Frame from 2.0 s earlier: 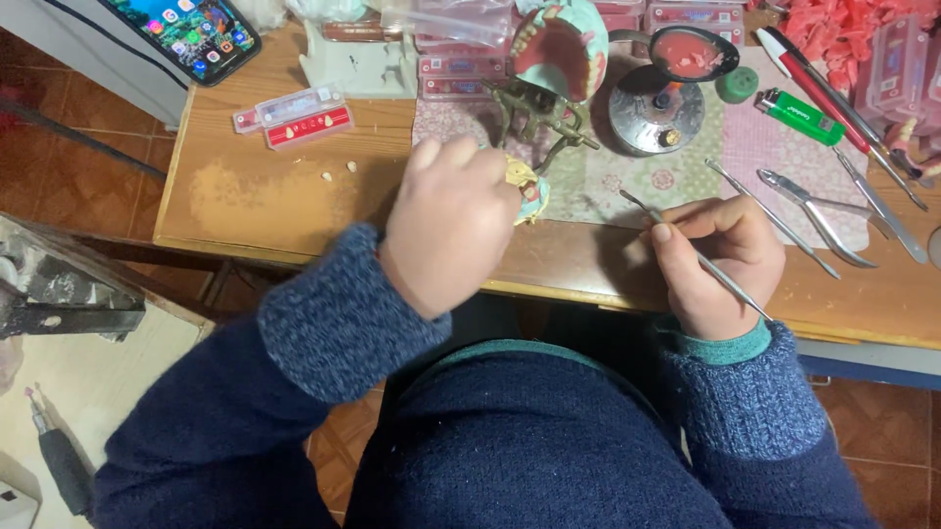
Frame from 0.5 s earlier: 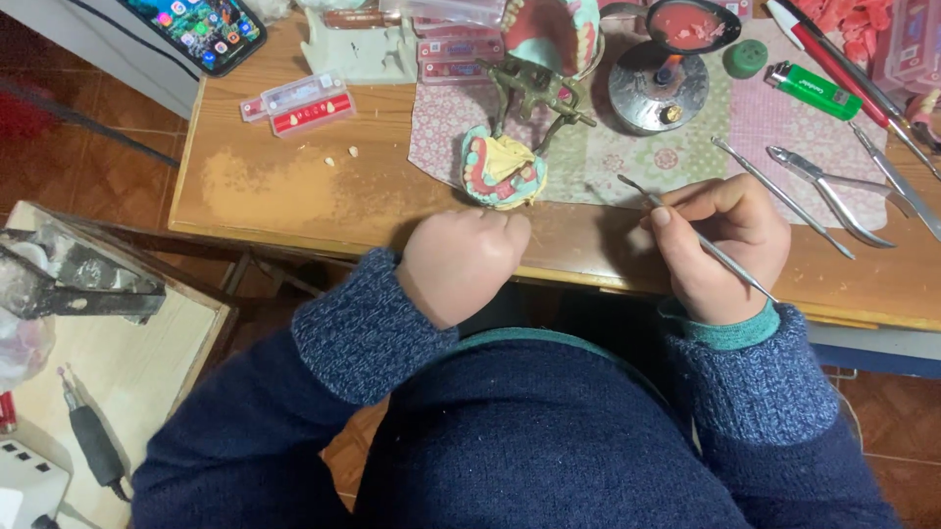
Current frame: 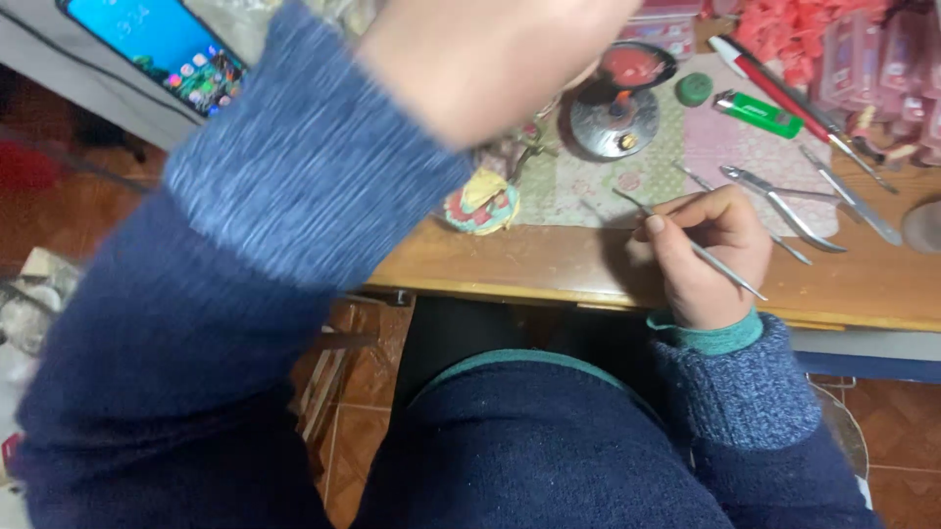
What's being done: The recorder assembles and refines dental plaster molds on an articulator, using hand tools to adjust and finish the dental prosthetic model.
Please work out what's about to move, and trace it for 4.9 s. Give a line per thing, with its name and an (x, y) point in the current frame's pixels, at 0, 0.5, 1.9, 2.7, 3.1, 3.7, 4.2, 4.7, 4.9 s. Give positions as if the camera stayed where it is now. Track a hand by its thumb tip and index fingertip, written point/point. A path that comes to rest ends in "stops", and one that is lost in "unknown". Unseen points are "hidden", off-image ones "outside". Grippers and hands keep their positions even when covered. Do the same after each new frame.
metal wax carving tool: (690, 244) (691, 248) (691, 175) stops
articulator with dental molds: (503, 159) (503, 159) (491, 135) (492, 99) (489, 95) (488, 96) (498, 113) (508, 145) (508, 145)
translucent plastic bottle with nozzle: (923, 231) (923, 231) (923, 231) (570, 252) (559, 249) (564, 244) (585, 242) outside outside
right hand: (655, 218)/(677, 230) (657, 220)/(678, 229) (796, 195)/(812, 185) (549, 282)/(596, 216) (529, 278)/(569, 226) (536, 268)/(577, 223) (562, 271)/(604, 219) outside outside

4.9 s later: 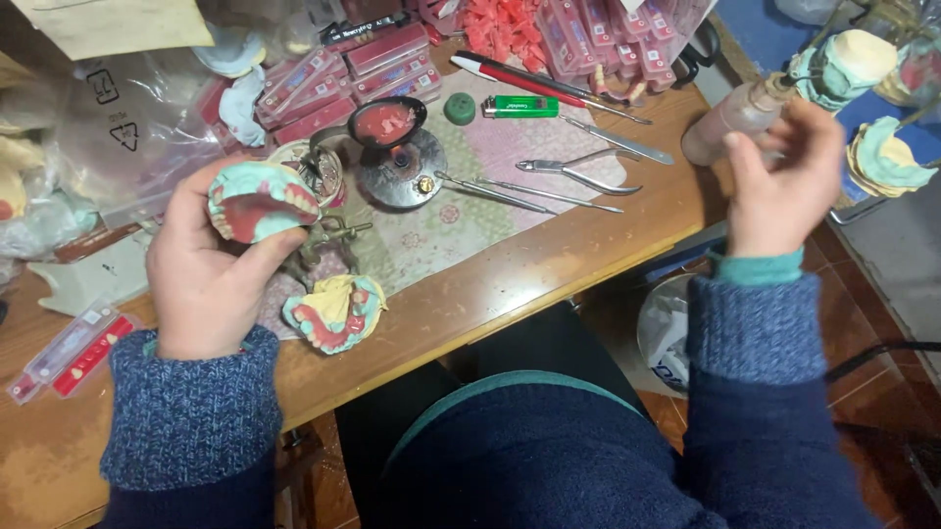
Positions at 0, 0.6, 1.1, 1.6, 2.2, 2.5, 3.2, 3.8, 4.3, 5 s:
articulator with dental molds: (312, 247) (305, 252) (306, 247) (281, 241) stops
translucent plastic bottle with nozzle: (738, 119) (685, 133) stops
flat metal scalpel: (620, 141) (585, 132) (507, 197) (390, 296) (384, 296) (384, 300) (385, 304) stops
left hand: (301, 231)/(249, 167) (329, 240)/(297, 212) (338, 235)/(307, 208) (313, 224)/(260, 194) (314, 228)/(267, 210) (315, 231)/(274, 211) (313, 230)/(281, 217) (310, 232)/(282, 221) (311, 234)/(279, 220) (313, 231)/(280, 213)
right hand: (716, 146)/(754, 121) (614, 138)/(600, 121) (570, 157)/(565, 133) (383, 329)/(415, 299) (383, 315)/(412, 295) (383, 316)/(415, 299) (381, 323)/(403, 310) (383, 326)/(410, 313) (384, 326)/(413, 321) (390, 325)/(415, 327)

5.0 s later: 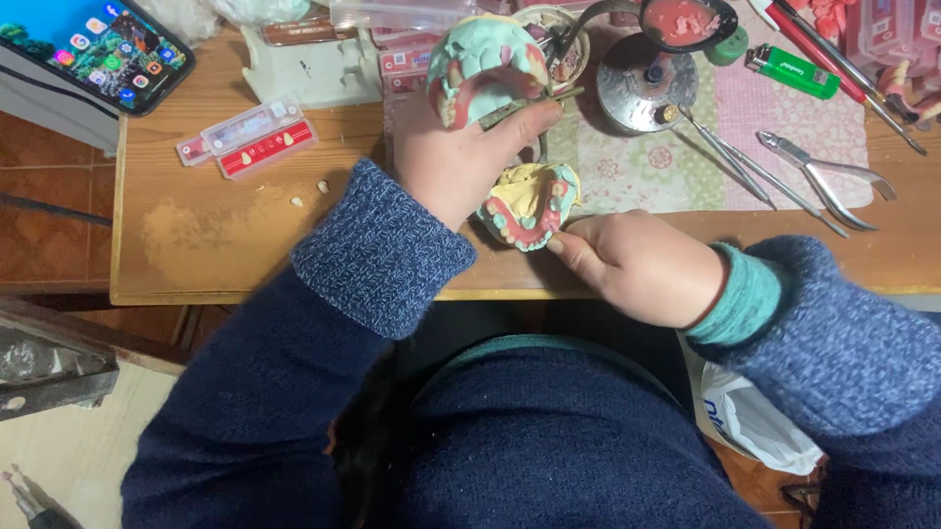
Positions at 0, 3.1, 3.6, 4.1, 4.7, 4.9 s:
articulator with dental molds: (512, 118) hidden hidden hidden (569, 121) (569, 121)
flat metal scalpel: (560, 232) (859, 452) hidden hidden hidden (836, 111)
right hand: (557, 251)/(570, 264) (866, 455)/(876, 458) (890, 450)/(879, 477) (834, 450)/(843, 441) (933, 149)/(914, 161) (882, 275)/(881, 280)

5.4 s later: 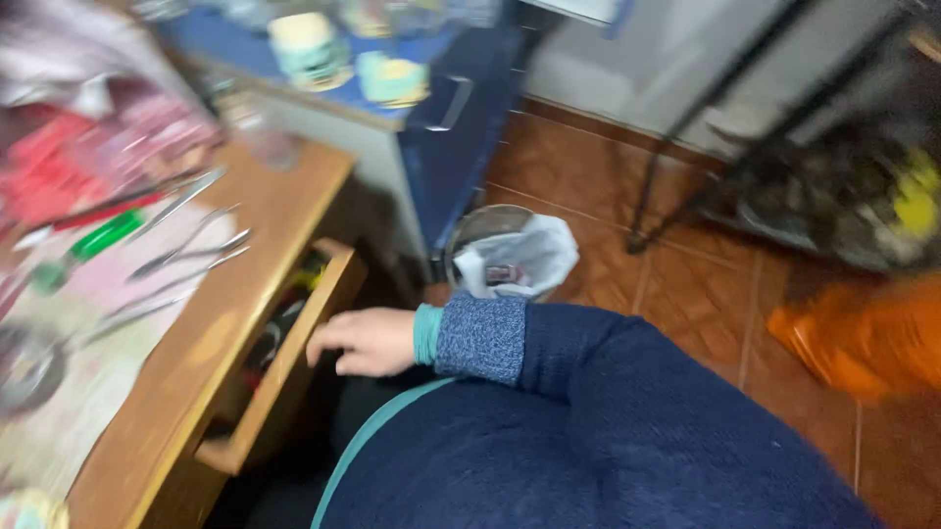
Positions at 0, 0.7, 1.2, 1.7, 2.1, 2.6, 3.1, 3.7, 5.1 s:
red and black wire cutters: hidden (340, 347) (319, 357) (300, 382) outside outside outside outside outside
wooden drawer with hand tools: (282, 353) (321, 375) stops
right hand: (342, 372)/(315, 362) (360, 275)/(356, 249) (370, 349)/(351, 322) (349, 365)/(327, 349) (253, 501)/(216, 481) outside outside outside outside

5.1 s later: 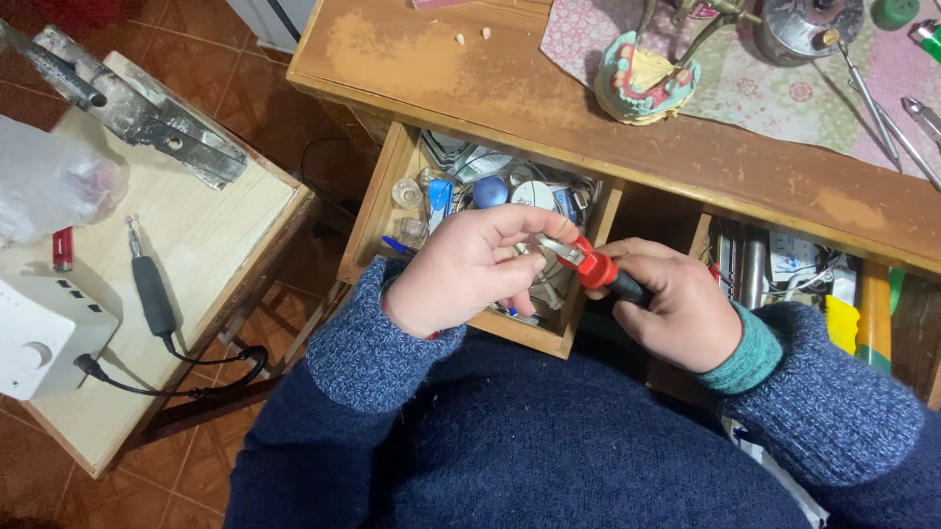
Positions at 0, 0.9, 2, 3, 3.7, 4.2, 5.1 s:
steel pliers: (925, 121) (925, 121) (925, 121) (925, 121) outside (736, 144) (745, 133)
red and black wire cutters: (593, 266) (590, 286) hidden hidden hidden hidden hidden
wooden drawer with pens and small jars: (485, 240) (485, 240) (478, 241) (537, 172) hidden hidden hidden
thin metal wire: (541, 253) (568, 277) hidden hidden hidden (727, 140) (698, 154)
left hand: (538, 261)/(570, 232) (562, 270)/(555, 278) (498, 310)/(501, 299) (526, 213)/(523, 207) (557, 146)/(557, 138) (700, 158)/(717, 132) (693, 161)/(676, 143)
right hand: (624, 305)/(596, 289) (602, 299)/(598, 267) unknown

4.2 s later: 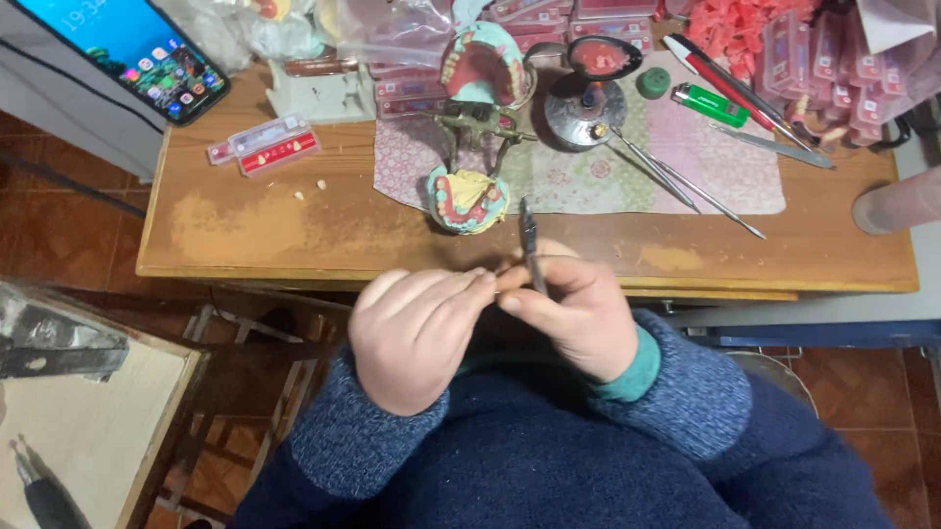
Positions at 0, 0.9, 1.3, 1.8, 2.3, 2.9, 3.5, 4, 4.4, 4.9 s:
steel pliers: (531, 250) (528, 248) (514, 288) (510, 291) (512, 297) (515, 308) (531, 357) (527, 330) (534, 344) (531, 352)
thin metal wire: (497, 276) (494, 276) (470, 285) (482, 288) (484, 294) (488, 310) (509, 364) (512, 344) (515, 348) (509, 356)
left hand: (483, 294)/(484, 275) (487, 288)/(468, 276) (458, 295)/(451, 290) (464, 298)/(453, 292) (468, 303)/(456, 297) (473, 314)/(463, 305) (496, 375)/(487, 358) (501, 356)/(484, 341) (500, 359)/(484, 344) (493, 359)/(478, 349)
right hand: (509, 303)/(500, 292) (500, 274)/(507, 264) (514, 306)/(490, 286) (519, 305)/(500, 288) (511, 308)/(498, 293) (518, 308)/(502, 306) (519, 346)/(527, 364) (505, 326)/(517, 321) (510, 335)/(515, 342) (517, 348)/(522, 366)

